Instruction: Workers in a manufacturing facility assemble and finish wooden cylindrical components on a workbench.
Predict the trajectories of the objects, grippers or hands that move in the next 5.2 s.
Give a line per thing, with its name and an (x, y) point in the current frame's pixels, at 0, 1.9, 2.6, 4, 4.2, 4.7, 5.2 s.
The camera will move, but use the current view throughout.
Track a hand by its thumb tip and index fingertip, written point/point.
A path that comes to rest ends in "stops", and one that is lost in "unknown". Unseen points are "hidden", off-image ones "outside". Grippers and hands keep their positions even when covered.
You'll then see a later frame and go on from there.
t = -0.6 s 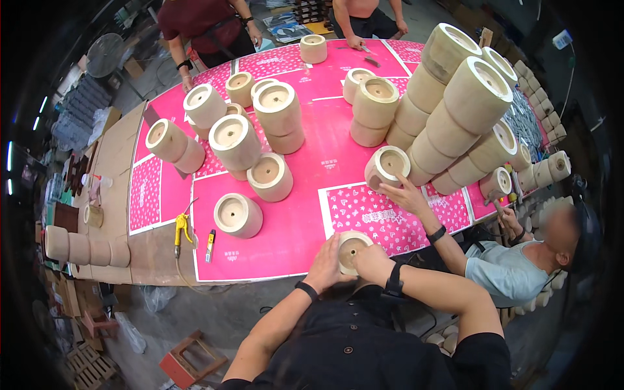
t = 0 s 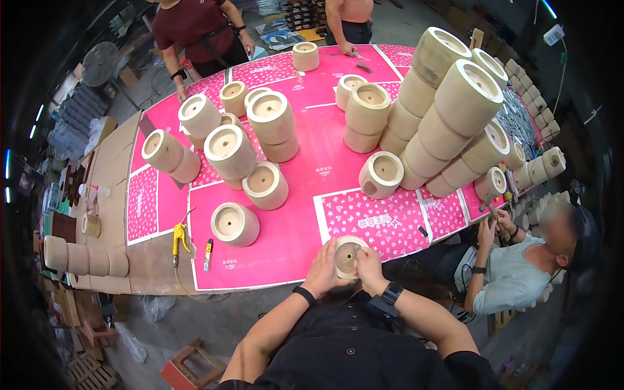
wooden cylinder with recessed top: (349, 257) (230, 269) stops
wooden cylinder with recessed top: (381, 175) (381, 175) (386, 172) (280, 232) stops
wooden cylinder with recessed top: (469, 97) (469, 97) (469, 97) (468, 93) (463, 93) (362, 159) (350, 225)
small thin metal tool: hidden (362, 255) (416, 248) (413, 228) (421, 231) (404, 235) (402, 229)
left hand: (349, 281)/(332, 238) (279, 265)/(247, 237) (388, 191)/(378, 155) (466, 135)/(472, 89) (463, 131)/(466, 99) (372, 195)/(363, 174) (359, 250)/(347, 222)
right hand: (357, 249)/(351, 254) (367, 260)/(363, 254) (420, 253)/(416, 249) (413, 231)/(410, 235) (422, 235)/(420, 240) (407, 238)/(405, 243) (405, 235)/(401, 231)

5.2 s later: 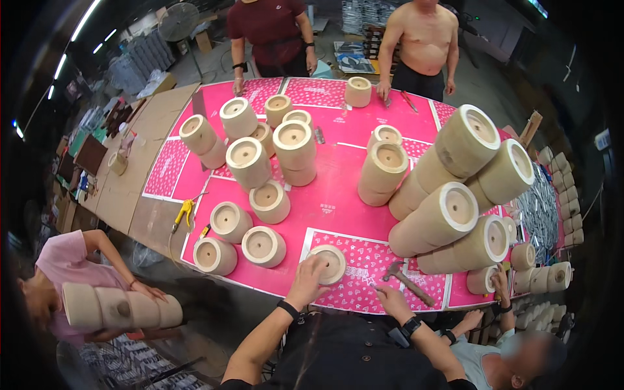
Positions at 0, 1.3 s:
right hand: (376, 294)/(376, 289) (357, 276)/(351, 269)

